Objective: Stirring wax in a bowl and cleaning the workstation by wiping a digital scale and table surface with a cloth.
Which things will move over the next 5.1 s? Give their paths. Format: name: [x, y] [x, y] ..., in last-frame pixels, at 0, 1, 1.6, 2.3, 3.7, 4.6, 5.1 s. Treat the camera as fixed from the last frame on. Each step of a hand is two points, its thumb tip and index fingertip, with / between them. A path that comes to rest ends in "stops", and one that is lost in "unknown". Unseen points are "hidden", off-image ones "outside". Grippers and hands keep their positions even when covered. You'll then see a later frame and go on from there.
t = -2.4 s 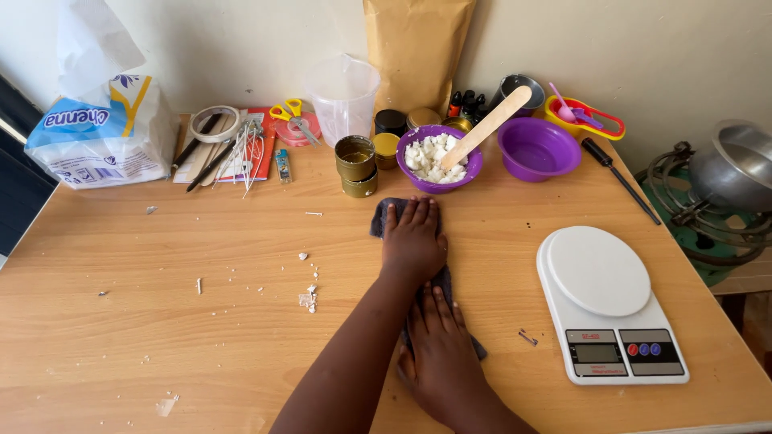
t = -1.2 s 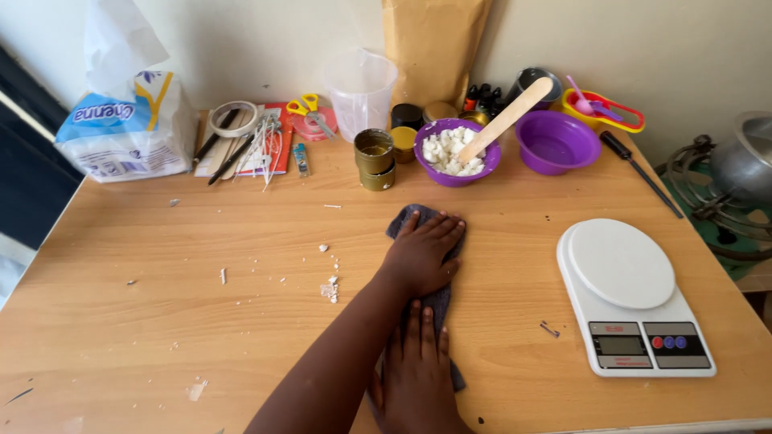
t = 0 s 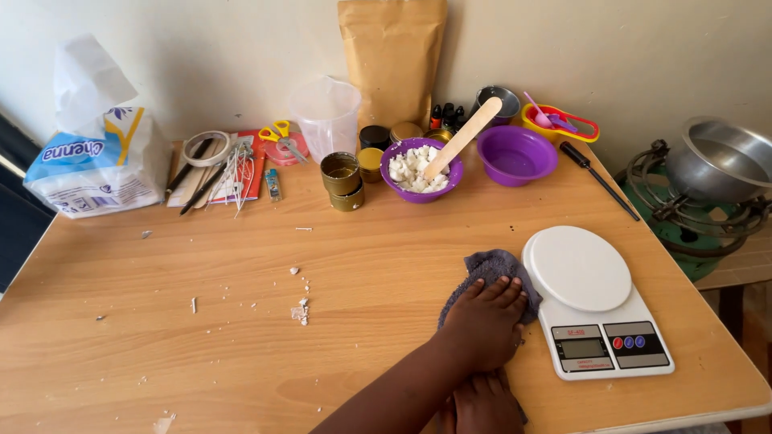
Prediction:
dark grey cloth: [487, 325] [473, 250] [474, 297] [464, 265] [443, 285] [428, 332] [416, 286]
left hand: [522, 327]/[524, 293] [495, 240]/[501, 214] [485, 282]/[487, 252] [481, 247]/[481, 218] [468, 268]/[462, 231] [455, 314]/[441, 269] [442, 269]/[430, 228]
right hand: [446, 398]/[451, 362] [439, 298]/[437, 258] [446, 376]/[448, 324] [429, 329]/[436, 277] [397, 356]/[415, 302] [394, 426]/[403, 365] [372, 363]/[390, 307]

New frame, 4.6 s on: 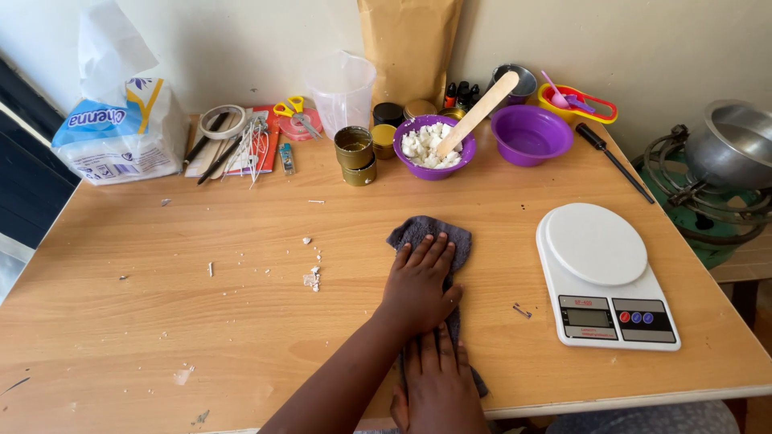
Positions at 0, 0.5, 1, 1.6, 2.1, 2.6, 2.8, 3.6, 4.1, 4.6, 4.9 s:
dark grey cloth: [434, 304] [424, 260] [418, 258] [419, 288] [411, 242] [412, 271] [425, 304] [416, 250] [416, 268] [418, 261] [416, 243]
left hand: [461, 286]/[450, 244] [451, 244]/[440, 204] [439, 242]/[430, 206] [443, 261]/[428, 222] [429, 220]/[418, 186] [431, 245]/[417, 209] [445, 275]/[431, 235] [445, 227]/[425, 191] [446, 243]/[422, 204] [448, 237]/[427, 199] [443, 218]/[426, 185]
right hand: [398, 391]/[409, 334] [378, 330]/[398, 277] [391, 333]/[399, 282] [367, 399]/[400, 316] [365, 335]/[386, 257] [380, 366]/[396, 298] [375, 410]/[405, 329] [371, 342]/[392, 267] [372, 366]/[395, 287] [368, 358]/[392, 279] [375, 332]/[389, 256]

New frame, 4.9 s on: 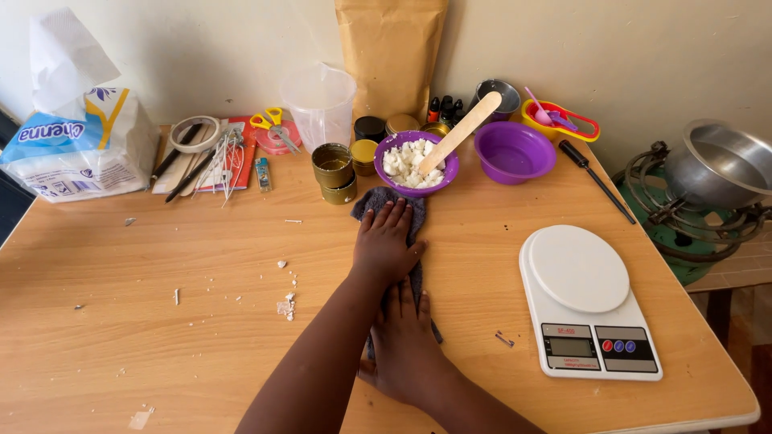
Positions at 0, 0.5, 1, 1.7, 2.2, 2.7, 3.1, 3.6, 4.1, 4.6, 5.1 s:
dark grey cloth: [398, 268] [398, 290] [403, 347] [390, 268] [397, 307] [407, 329] [397, 273] [388, 297] [411, 344] [402, 289] [390, 291]
left hand: [426, 240]/[409, 205] [422, 259]/[404, 224] [435, 317]/[418, 271] [412, 235]/[400, 202] [418, 269]/[398, 234] [445, 291]/[419, 248] [428, 241]/[411, 205] [407, 254]/[384, 221] [442, 302]/[421, 259] [440, 262]/[420, 218] [420, 252]/[394, 217]
right hand: [354, 364]/[369, 284] [356, 406]/[382, 322] [372, 406]/[377, 377] [343, 362]/[358, 285] [358, 431]/[379, 340] outside/[379, 354] [335, 365]/[353, 292] [350, 425]/[363, 329] [378, 405]/[383, 376] [336, 385]/[351, 311] [344, 407]/[354, 321]

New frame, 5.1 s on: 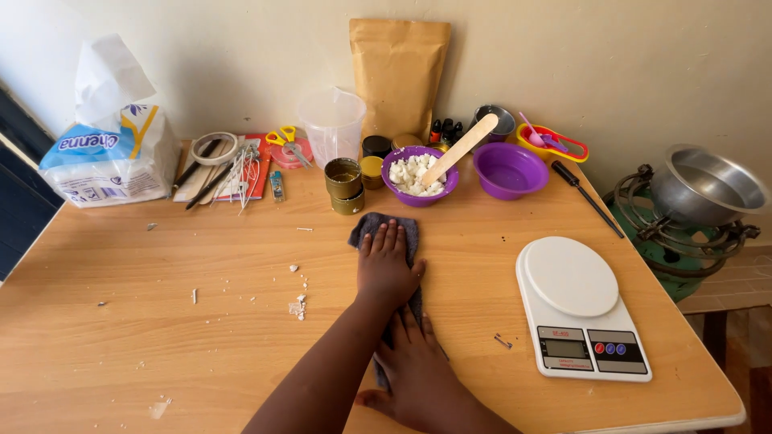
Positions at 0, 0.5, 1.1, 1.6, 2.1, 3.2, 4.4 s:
dark grey cloth: [396, 293] [401, 337] [398, 293] [392, 289] [415, 336] [395, 289] [368, 281]
left hand: [423, 258]/[399, 227] [430, 304]/[404, 263] [429, 262]/[412, 228] [411, 256]/[397, 227] [441, 301]/[421, 262] [413, 252]/[393, 224] [389, 255]/[381, 221]
right hand: [352, 399]/[362, 318] [379, 403]/[371, 378] [339, 389]/[354, 317] [354, 392]/[360, 325] [391, 401]/[387, 381] [373, 392]/[374, 325] [333, 365]/[332, 315]

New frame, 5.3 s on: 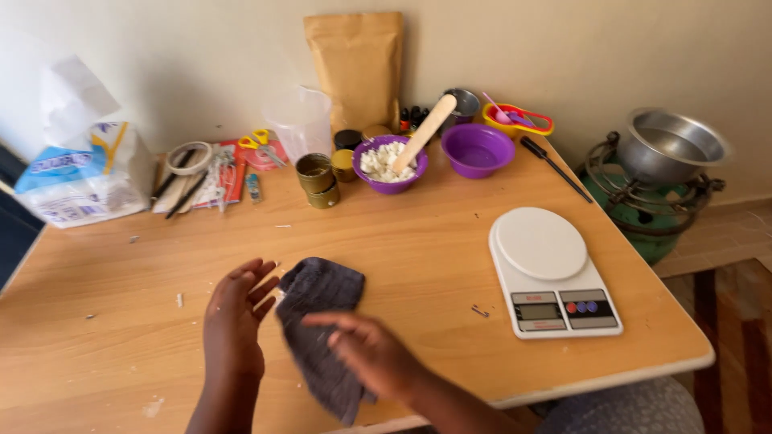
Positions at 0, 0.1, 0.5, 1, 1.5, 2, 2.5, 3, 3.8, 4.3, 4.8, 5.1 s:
dark grey cloth: [326, 332] [334, 324] [380, 299] [412, 278] [472, 367] [447, 306] [449, 320] [445, 281] [429, 319] [412, 335] [348, 315] [347, 293]
left hand: [249, 279]/[262, 262] [247, 287]/[254, 272] [343, 288]/[333, 234] [319, 263]/[318, 249] [429, 384]/[457, 333] [423, 291]/[440, 264] [488, 311]/[457, 263] [476, 260]/[467, 223] [454, 290]/[421, 256] [441, 307]/[426, 268] [369, 283]/[367, 249] [368, 259]/[366, 229]
right hand: [331, 339]/[306, 324] [347, 311]/[321, 297] [403, 274]/[366, 245] [478, 273]/[462, 247] [527, 325]/[490, 314] [480, 393]/[454, 372] [424, 378]/[419, 380] [395, 342]/[397, 298] [458, 397]/[437, 370] [371, 418]/[372, 395] [302, 402]/[300, 365] [309, 375]/[300, 329]

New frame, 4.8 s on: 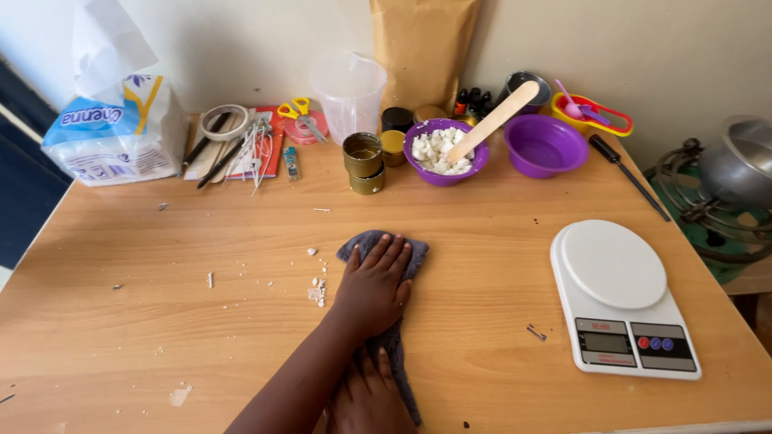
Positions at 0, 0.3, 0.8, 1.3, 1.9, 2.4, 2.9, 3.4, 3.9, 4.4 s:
dark grey cloth: [382, 316] [384, 292] [406, 314] [400, 328] [369, 307] [347, 298] [330, 284] [315, 273] [303, 271] [284, 270]
left hand: [409, 283]/[408, 245] [409, 256]/[407, 222] [433, 288]/[421, 243] [427, 303]/[433, 258] [397, 283]/[404, 242] [374, 269]/[382, 229] [358, 258]/[366, 220] [340, 248]/[348, 210] [328, 244]/[335, 207] [309, 243]/[315, 206]
right hand: [328, 404]/[328, 364] [340, 379]/[333, 328] [382, 410]/[371, 368] [347, 406]/[352, 363] [313, 403]/[309, 348] [292, 387]/[287, 333] [277, 375]/[274, 321] [262, 361]/[257, 308] [251, 355]/[246, 305] [234, 353]/[226, 304]

